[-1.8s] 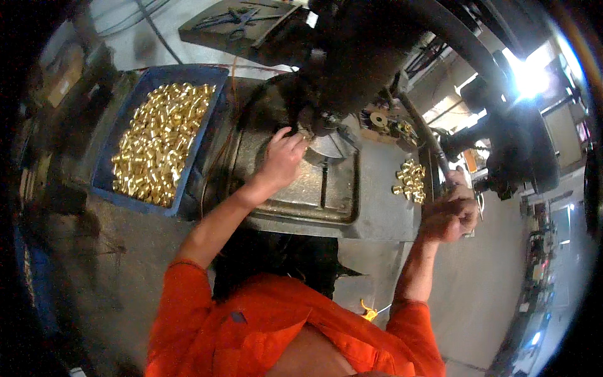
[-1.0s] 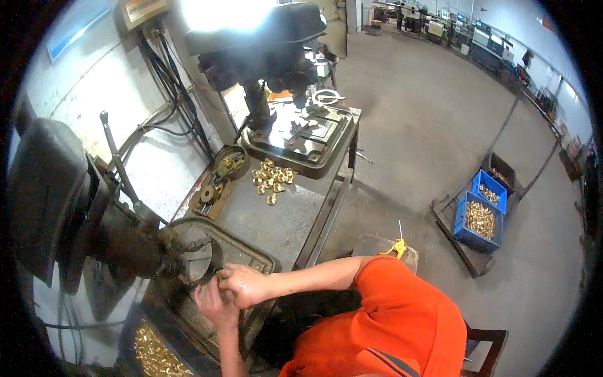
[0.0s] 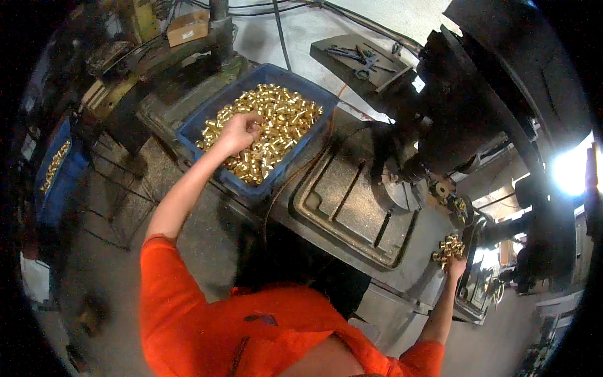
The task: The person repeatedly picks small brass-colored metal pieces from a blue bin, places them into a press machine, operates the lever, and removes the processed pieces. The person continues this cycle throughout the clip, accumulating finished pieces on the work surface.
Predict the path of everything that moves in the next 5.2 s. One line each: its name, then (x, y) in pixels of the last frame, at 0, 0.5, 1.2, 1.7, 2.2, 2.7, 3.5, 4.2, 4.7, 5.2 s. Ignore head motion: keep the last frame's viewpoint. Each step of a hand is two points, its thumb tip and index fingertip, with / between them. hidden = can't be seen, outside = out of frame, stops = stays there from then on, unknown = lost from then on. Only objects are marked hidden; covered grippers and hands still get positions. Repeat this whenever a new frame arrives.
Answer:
dark metal press lever: (498, 147) (498, 147) (498, 147) (498, 147) (498, 147) (498, 147) (507, 155) (477, 201) (511, 177) (479, 208)
small brass elbow fitting: hidden hidden (361, 244) (366, 248) (375, 232) (377, 188) (381, 186) (380, 191) (388, 183) (385, 182)
left hand: (260, 130)/(263, 121) (271, 115)/(269, 109) (349, 249)/(353, 243) (358, 241)/(366, 237) (375, 223)/(375, 227) (378, 183)/(375, 183) (382, 182)/(376, 183) (383, 184)/(379, 183) (375, 191)/(384, 184) (375, 193)/(385, 187)
right hand: (453, 256)/(458, 253) (431, 284)/(435, 275) (373, 265)/(365, 252) (381, 266)/(373, 260) (388, 253)/(385, 248) (433, 264)/(428, 250) (535, 164)/(540, 153) (484, 272)/(475, 279) (558, 191)/(554, 186) (486, 272)/(476, 278)

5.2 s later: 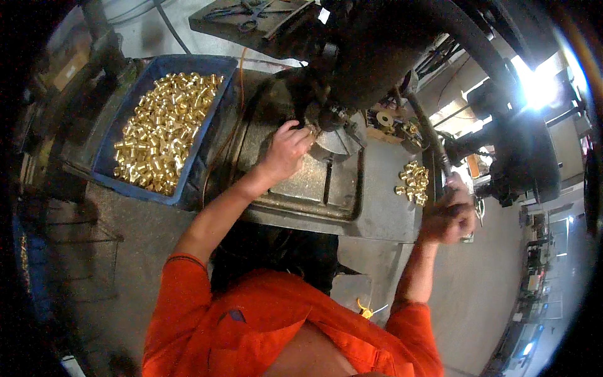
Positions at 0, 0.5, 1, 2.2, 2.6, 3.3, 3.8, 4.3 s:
dark metal press lever: (431, 134) (436, 63) (436, 63) (436, 63) (436, 63) (436, 63) (436, 63) (440, 113)
small brass elbow fitting: (312, 132) (316, 153) (381, 174) hidden hidden hidden hidden hidden
small brass elbow fitting: hidden hidden hidden (235, 144) (303, 216) (306, 150) (313, 142) (311, 142)
left hand: (305, 147)/(313, 137) (313, 161)/(321, 148) (320, 183)/(333, 166) (236, 148)/(237, 138) (296, 220)/(310, 205) (306, 146)/(306, 146) (310, 135)/(305, 134) (312, 136)/(308, 135)
right hand: (460, 206)/(450, 212) (391, 212)/(399, 182) (383, 192)/(379, 178) (340, 224)/(326, 205) (324, 229)/(310, 222) (371, 204)/(365, 200) (459, 94)/(455, 83) (504, 196)/(497, 190)

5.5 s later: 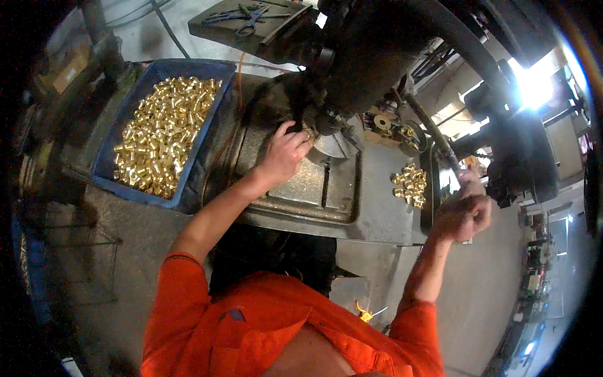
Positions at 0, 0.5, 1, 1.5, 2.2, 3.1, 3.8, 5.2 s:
dark metal press lever: (434, 133) (428, 66) (428, 66) (428, 66) (428, 66) (428, 66) (428, 66) (454, 90)
small brass elbow fitting: (310, 137) (305, 145) (358, 192) (403, 195) hidden hidden hidden hidden
small brass elbow fitting: hidden hidden hidden hidden hidden (312, 208) (310, 142) (309, 140)
left hand: (300, 150)/(312, 142) (300, 150)/(308, 137) (334, 202)/(354, 185) (166, 135)/(169, 128) (177, 129)/(177, 117) (310, 200)/(318, 203) (308, 139)/(302, 137) (305, 149)/(305, 135)
right hand: (475, 195)/(466, 205) (441, 198)/(466, 172) (364, 208)/(356, 191) (397, 202)/(401, 192) (373, 223)/(365, 204) (336, 215)/(324, 208) (427, 156)/(416, 148) (516, 102)/(516, 100)

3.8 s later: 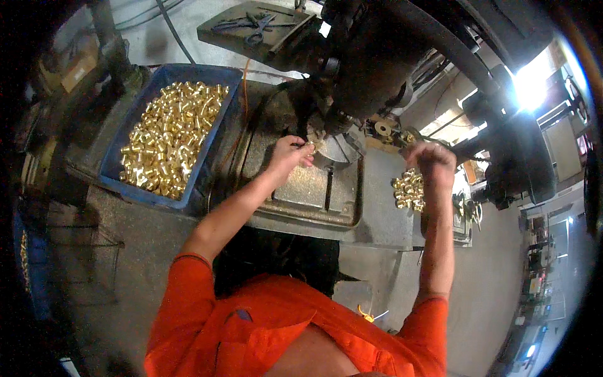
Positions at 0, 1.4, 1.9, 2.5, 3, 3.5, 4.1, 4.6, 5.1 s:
dark metal press lever: (427, 74) (450, 96) (427, 138) (427, 72) stops
small brass elbow fitting: (314, 147) (312, 145) (313, 142) (340, 182) (396, 193) (395, 199) hidden hidden hidden
small brass elbow fitting: hidden hidden hidden hidden hidden hidden (199, 123) (309, 218) (304, 154)
left hand: (312, 144)/(305, 143) (309, 154)/(309, 141) (308, 155)/(314, 146) (332, 188)/(341, 175) (287, 165)/(300, 150) (183, 155)/(182, 148) (196, 124)/(194, 117) (307, 216)/(311, 211) (304, 149)/(302, 150)
right hand: (425, 159)/(415, 152) (509, 106)/(509, 103) (462, 201)/(454, 212) (351, 221)/(352, 190) (389, 200)/(387, 196) (393, 207)/(399, 188) (383, 223)/(380, 205) (326, 227)/(314, 221) (371, 212)/(362, 202)

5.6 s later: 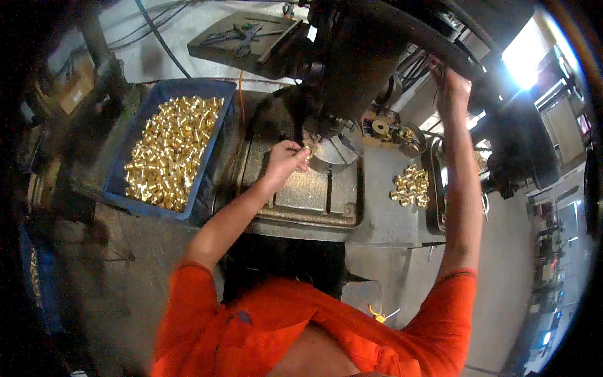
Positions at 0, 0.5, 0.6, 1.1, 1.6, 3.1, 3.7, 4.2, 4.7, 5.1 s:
dark metal press lever: (417, 73) (420, 130) (412, 138) (430, 103) (424, 122) hidden hidden (413, 68) stops
small brass elbow fitting: (309, 151) (310, 155) (307, 156) (306, 153) (307, 147) (389, 200) hidden hidden hidden hidden
small brass elbow fitting: hidden hidden hidden hidden hidden hidden hidden hidden (210, 129) (312, 236)
left hand: (308, 150)/(302, 149) (308, 150)/(303, 150) (307, 151)/(301, 150) (303, 147)/(299, 148) (308, 160)/(309, 150) (250, 158)/(254, 146) (187, 123)/(186, 123) (191, 117)/(183, 116) (204, 124)/(212, 119) (307, 232)/(310, 229)
right hand: (440, 70)/(442, 59) (474, 207)/(465, 204) (452, 204)/(444, 214) (503, 120)/(493, 122) (487, 170)/(477, 183) (389, 205)/(388, 202) (389, 220)/(392, 211) (388, 227)/(387, 217) (375, 228)/(367, 215) (324, 243)/(312, 237)

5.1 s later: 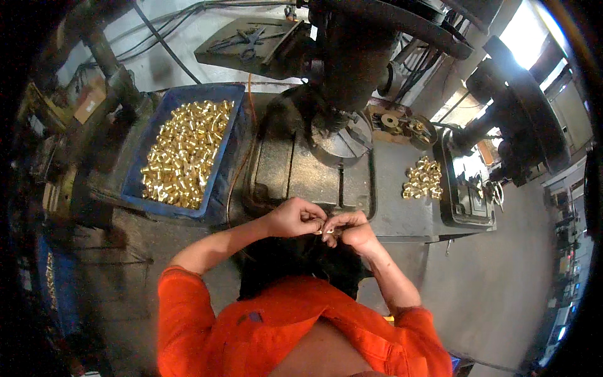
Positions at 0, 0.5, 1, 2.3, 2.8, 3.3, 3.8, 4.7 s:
dark metal press lever: (414, 57) (414, 57) (414, 57) (440, 78) (421, 121) (420, 58) hidden hidden
small brass elbow fitting: (325, 229) (315, 169) (320, 151) (318, 147) (321, 142) (330, 161) (403, 173) hidden
left hand: (320, 225)/(323, 223) (314, 169)/(316, 171) (318, 146)/(314, 148) (321, 152)/(316, 138) (315, 158)/(320, 149) (325, 167)/(333, 152) (339, 182)/(351, 166) (211, 118)/(207, 115)
right hand: (337, 236)/(325, 230) (376, 219)/(362, 208) (421, 155)/(407, 145) (513, 77)/(504, 78) (466, 180)/(462, 194) (392, 202)/(397, 173) (401, 185)/(399, 172) (424, 217)/(423, 206)

